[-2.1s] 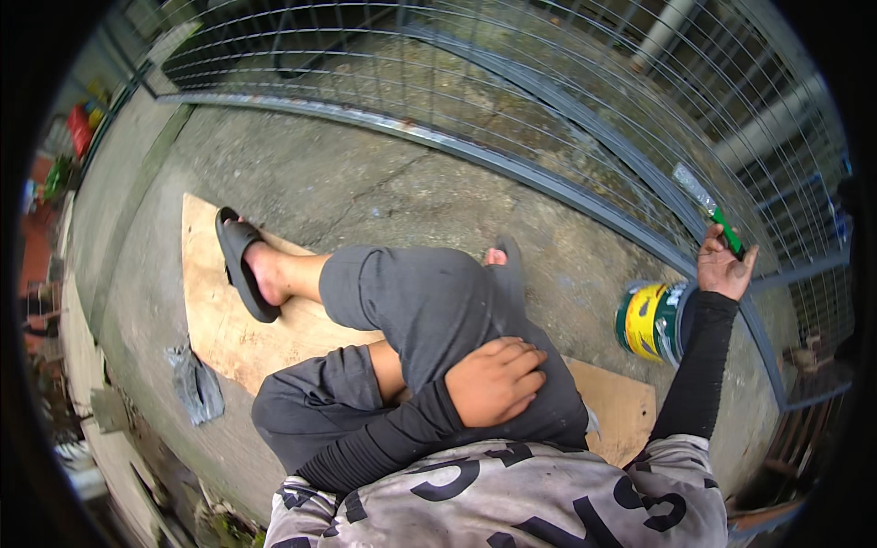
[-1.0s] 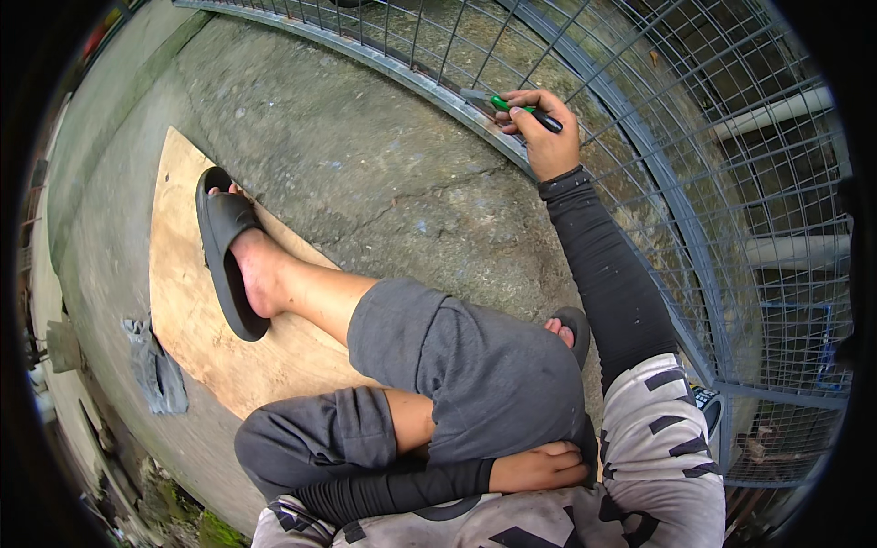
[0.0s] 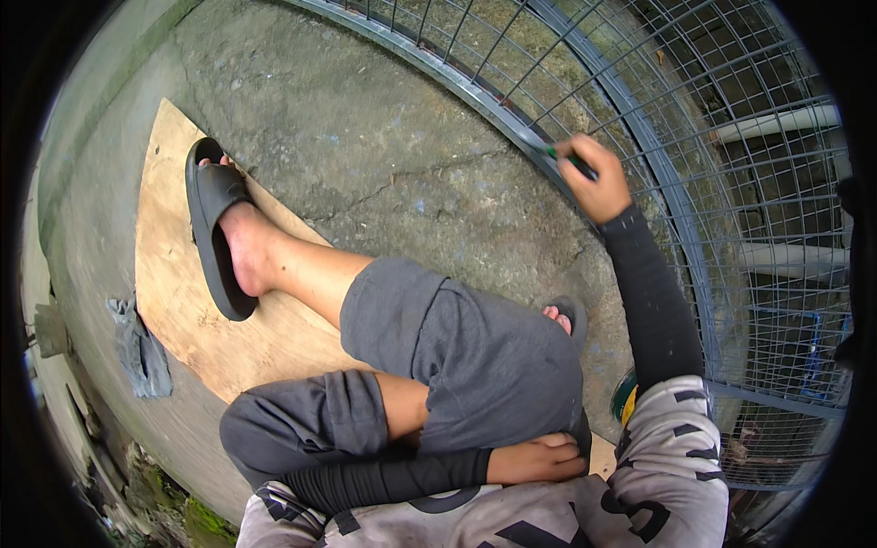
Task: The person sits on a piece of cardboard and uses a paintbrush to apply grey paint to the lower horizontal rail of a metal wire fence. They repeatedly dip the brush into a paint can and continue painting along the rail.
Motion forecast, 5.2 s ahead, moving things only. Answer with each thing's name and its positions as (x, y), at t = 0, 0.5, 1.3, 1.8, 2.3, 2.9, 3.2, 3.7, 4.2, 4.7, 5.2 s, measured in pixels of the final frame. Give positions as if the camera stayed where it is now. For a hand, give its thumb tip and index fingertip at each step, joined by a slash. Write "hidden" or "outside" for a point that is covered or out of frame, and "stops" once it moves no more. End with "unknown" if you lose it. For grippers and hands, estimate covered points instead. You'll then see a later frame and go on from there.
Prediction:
green-handled paintbrush: (559, 153) (550, 122) (477, 125) (525, 205) (432, 112) (550, 201) (514, 171) (412, 91) (575, 211) (530, 168) (598, 229)
left hand: (552, 479)/(575, 466) (550, 477)/(572, 467) (558, 484)/(584, 471) (555, 479)/(579, 470) (544, 479)/(574, 466) (542, 478)/(571, 470) (543, 476)/(572, 470) (531, 480)/(563, 470) (526, 478)/(557, 467) (528, 476)/(558, 461) (522, 468)/(553, 457)
right hand: (564, 162)/(568, 157) (543, 127)/(547, 121) (484, 169)/(482, 164) (519, 229)/(517, 220) (420, 153)/(421, 151) (532, 242)/(531, 239) (501, 203)/(497, 199) (413, 131)/(406, 127) (568, 219)/(570, 209) (520, 199)/(523, 189) (590, 247)/(592, 240)

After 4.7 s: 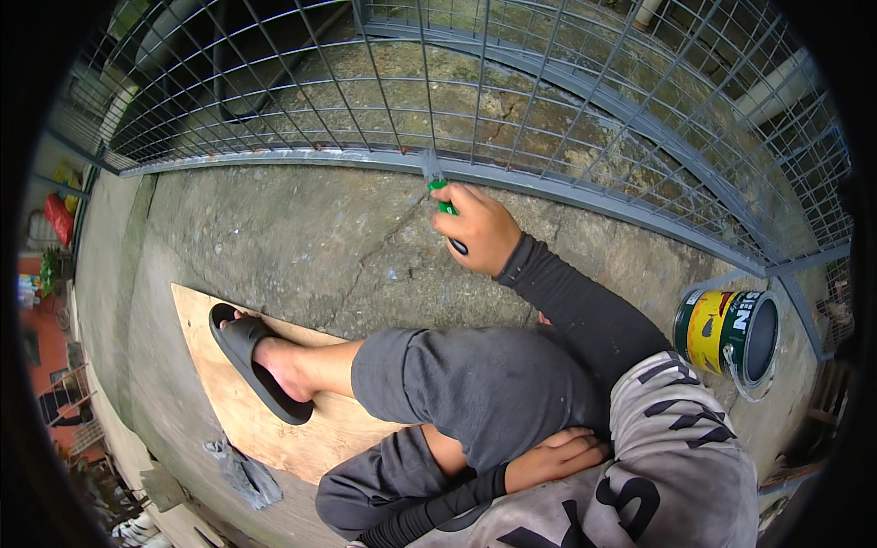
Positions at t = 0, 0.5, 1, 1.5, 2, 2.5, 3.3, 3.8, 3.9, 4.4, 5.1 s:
green-handled paintbrush: (443, 200) (543, 207) (547, 218) (560, 177) (541, 191) (564, 186) (520, 228) (524, 223) (525, 228) (518, 225) (518, 200)
right hand: (452, 230)/(445, 222) (546, 228)/(543, 222) (548, 234)/(545, 227) (568, 183)/(565, 181) (534, 201)/(536, 196) (562, 195)/(560, 188) (521, 253)/(516, 244) (522, 252)/(515, 242) (523, 255)/(516, 244) (512, 253)/(511, 250) (516, 225)/(506, 211)

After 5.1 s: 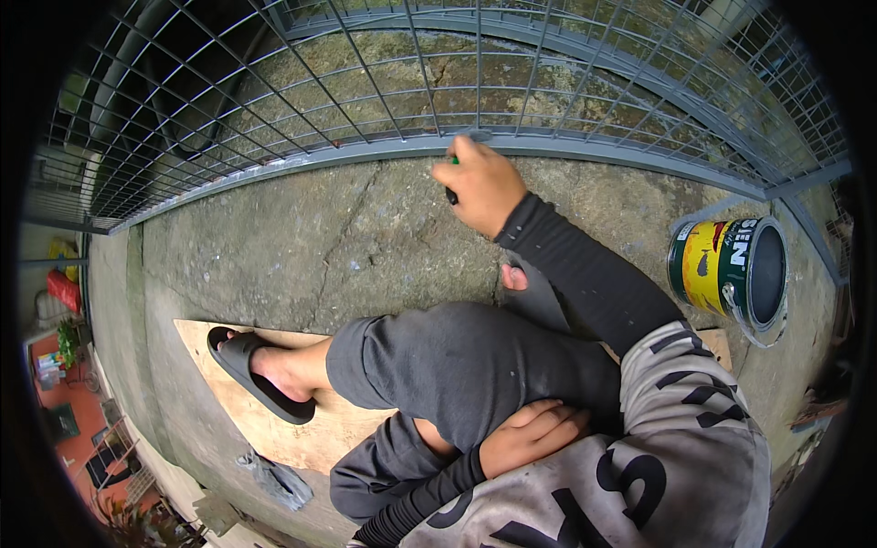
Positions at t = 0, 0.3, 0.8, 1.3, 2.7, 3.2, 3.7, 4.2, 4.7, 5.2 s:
green-handled paintbrush: (455, 164) (457, 181) (531, 125) (522, 145) (407, 192) (448, 150) (446, 141) (433, 157) (435, 165) (435, 186)
left hand: (556, 438)/(580, 415) (558, 438)/(580, 415) (558, 438)/(583, 417) (564, 432)/(584, 412) (560, 441)/(586, 413) (562, 441)/(589, 411) (565, 438)/(587, 408) (565, 436)/(588, 409) (569, 436)/(592, 409) (571, 435)/(598, 410)
right hand: (460, 191)/(445, 179) (465, 207)/(453, 199) (537, 133)/(531, 125) (524, 158)/(519, 152) (424, 216)/(414, 213) (459, 164)/(451, 166) (452, 150)/(445, 144) (432, 169)/(423, 160) (440, 185)/(429, 177) (442, 210)/(430, 205)

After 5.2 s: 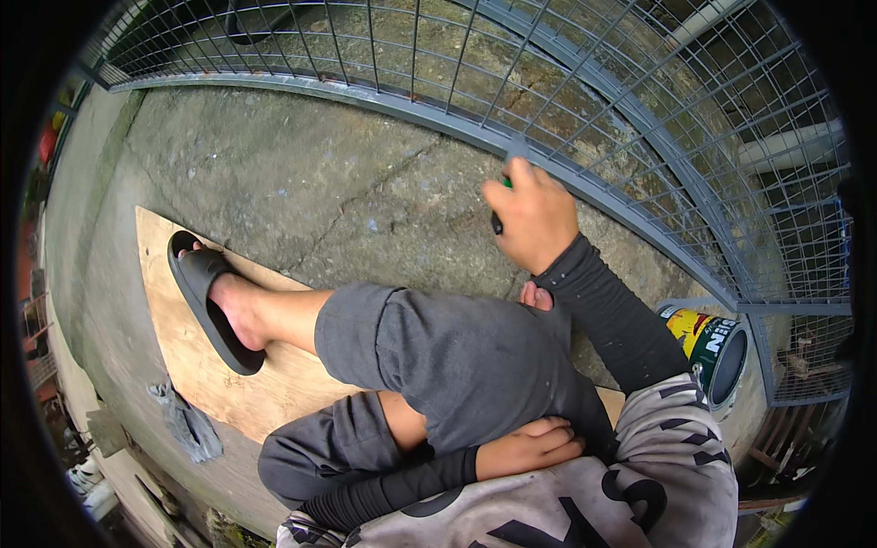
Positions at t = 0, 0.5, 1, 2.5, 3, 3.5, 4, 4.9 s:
green-handled paintbrush: (507, 184) (465, 158) (483, 158) (496, 122) (484, 120) (479, 115) (478, 104) (408, 100)
left hand: (548, 457)/(579, 439) (549, 487)/(576, 444) (545, 478)/(576, 446) (554, 460)/(583, 439) (562, 465)/(591, 445) (587, 462)/(598, 453) (611, 466)/(610, 454) (610, 471)/(615, 463)
right hand: (502, 209)/(495, 198) (450, 187)/(449, 180) (472, 189)/(467, 172) (487, 122)/(490, 123) (479, 123)/(480, 118) (485, 114)/(487, 112) (467, 96)/(470, 93) (407, 116)/(410, 105)

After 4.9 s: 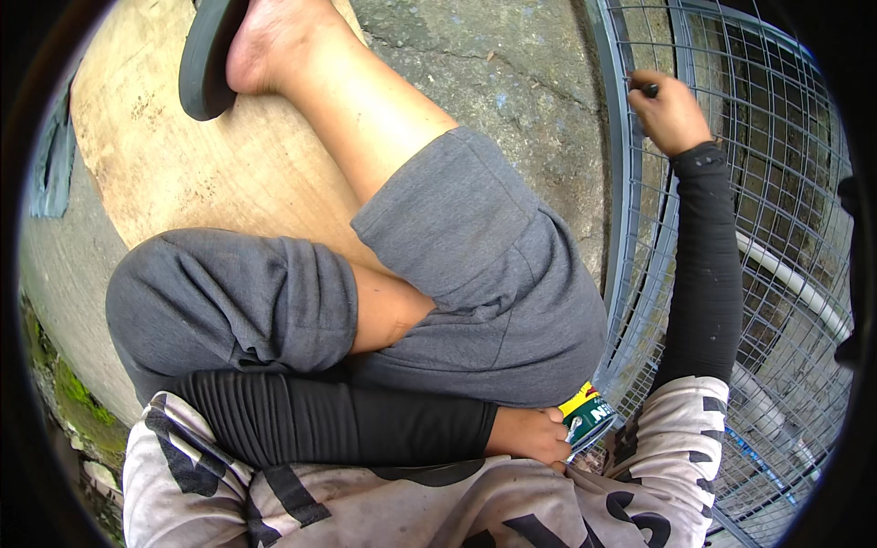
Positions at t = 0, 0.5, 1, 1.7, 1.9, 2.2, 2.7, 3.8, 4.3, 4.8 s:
green-handled paintbrush: (641, 88) (724, 185) (718, 332) hidden hidden hidden (756, 404) hidden (585, 434) (582, 454)
left hand: (538, 469)/(543, 465) (526, 466)/(532, 459) (152, 389)/(126, 376) (191, 382)/(172, 392) (208, 374)/(189, 381) (171, 358)/(147, 361) unknown
right hand: (630, 93)/(632, 86) (738, 189)/(728, 188) (713, 377)/(714, 364) unknown

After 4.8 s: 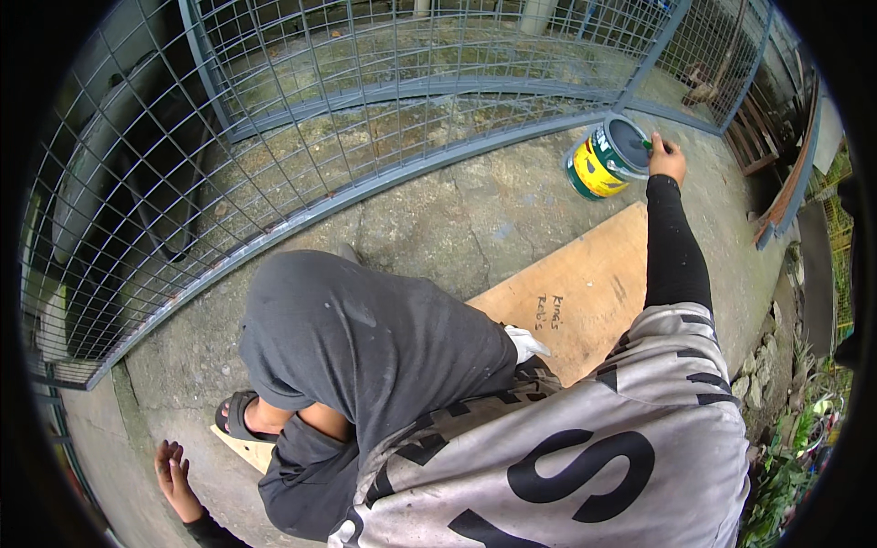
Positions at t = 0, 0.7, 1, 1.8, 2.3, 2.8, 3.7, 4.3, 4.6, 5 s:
green-handled paintbrush: (648, 145) (650, 162) (663, 164) (655, 158) (517, 132) (369, 182) (363, 195) (380, 180) (401, 176) (338, 188)
left hand: (168, 460)/(162, 442) (236, 381)/(224, 358) (248, 376)/(240, 361) (246, 400)/(241, 389) (249, 404)/(242, 393) (257, 403)/(250, 392) (257, 400)/(251, 388) (250, 407)/(242, 392) (261, 461)/(238, 442) (335, 491)/(277, 484)
right hand: (648, 134)/(652, 144) (644, 153)/(649, 160) (659, 158)/(664, 163) (669, 153)/(662, 162) (560, 126)/(539, 136) (388, 158)/(384, 168) (358, 202)/(362, 194) (383, 177)/(383, 175) (410, 166)/(409, 166) (354, 174)/(354, 175)

